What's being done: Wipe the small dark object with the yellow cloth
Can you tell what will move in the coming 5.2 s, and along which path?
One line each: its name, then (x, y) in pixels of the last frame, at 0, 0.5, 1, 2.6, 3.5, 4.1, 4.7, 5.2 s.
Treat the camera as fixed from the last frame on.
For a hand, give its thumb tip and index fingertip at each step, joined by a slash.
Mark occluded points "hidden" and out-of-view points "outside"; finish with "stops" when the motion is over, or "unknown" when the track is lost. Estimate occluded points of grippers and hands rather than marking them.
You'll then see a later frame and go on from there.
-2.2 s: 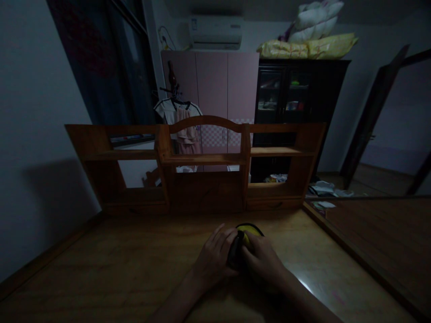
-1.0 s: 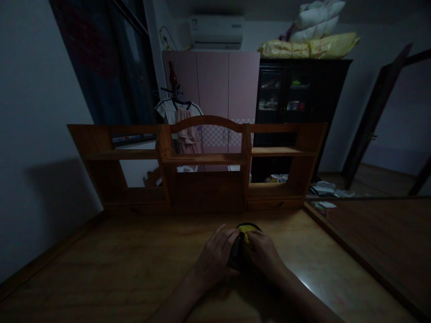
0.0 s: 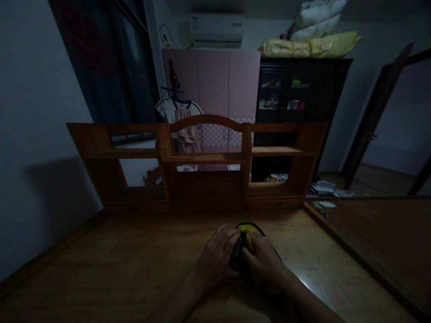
left hand: (243, 271)/(242, 236) (240, 269)/(240, 234) (240, 270)/(241, 235) (234, 251)/(240, 232) (230, 255)/(243, 232) (244, 272)/(241, 235) stops
right hand: (244, 248)/(239, 236) (245, 246)/(239, 235) (247, 246)/(241, 234) (243, 245)/(236, 236) (248, 245)/(242, 233) (249, 242)/(246, 243) (247, 245)/(239, 237) (247, 248)/(238, 235)

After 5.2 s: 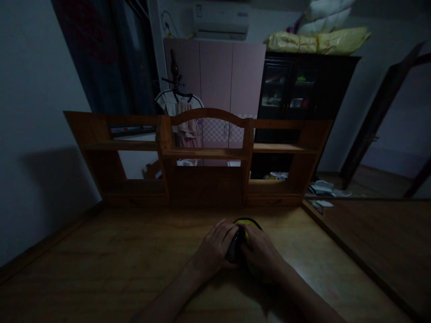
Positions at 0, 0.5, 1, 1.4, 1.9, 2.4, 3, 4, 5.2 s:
yellow cloth with dark trim: (248, 231) (247, 232) (247, 232) (247, 232) (247, 233) (251, 248) (248, 235) (249, 236) (249, 232)
left hand: (240, 266)/(240, 229) (239, 265)/(240, 228) (240, 266)/(240, 229) (239, 268)/(240, 229) (240, 265)/(240, 228) (239, 253)/(236, 224) (238, 259)/(243, 229) (243, 260)/(240, 227) (238, 253)/(241, 227)
right hand: (245, 243)/(237, 230) (246, 240)/(238, 230) (246, 240)/(238, 230) (246, 240)/(239, 232) (245, 238)/(241, 230) (239, 241)/(235, 231) (244, 237)/(237, 228) (240, 240)/(235, 239) (247, 236)/(242, 230)

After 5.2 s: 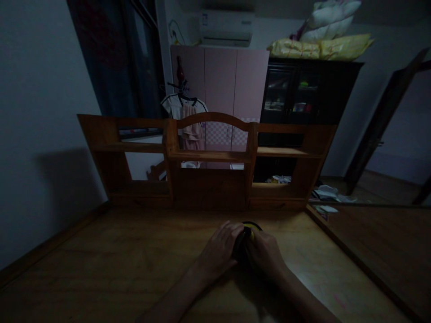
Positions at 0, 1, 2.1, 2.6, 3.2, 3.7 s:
yellow cloth with dark trim: (253, 235) (251, 238) (252, 235) (251, 236) (255, 244) (254, 238)
left hand: (241, 256)/(245, 230) (242, 261)/(240, 228) (245, 264)/(242, 230) (246, 265)/(242, 230) stops
right hand: (251, 239)/(246, 233) (250, 240)/(244, 228) (248, 241)/(242, 229) (248, 239)/(247, 235) (246, 248)/(242, 228) (245, 240)/(241, 239)

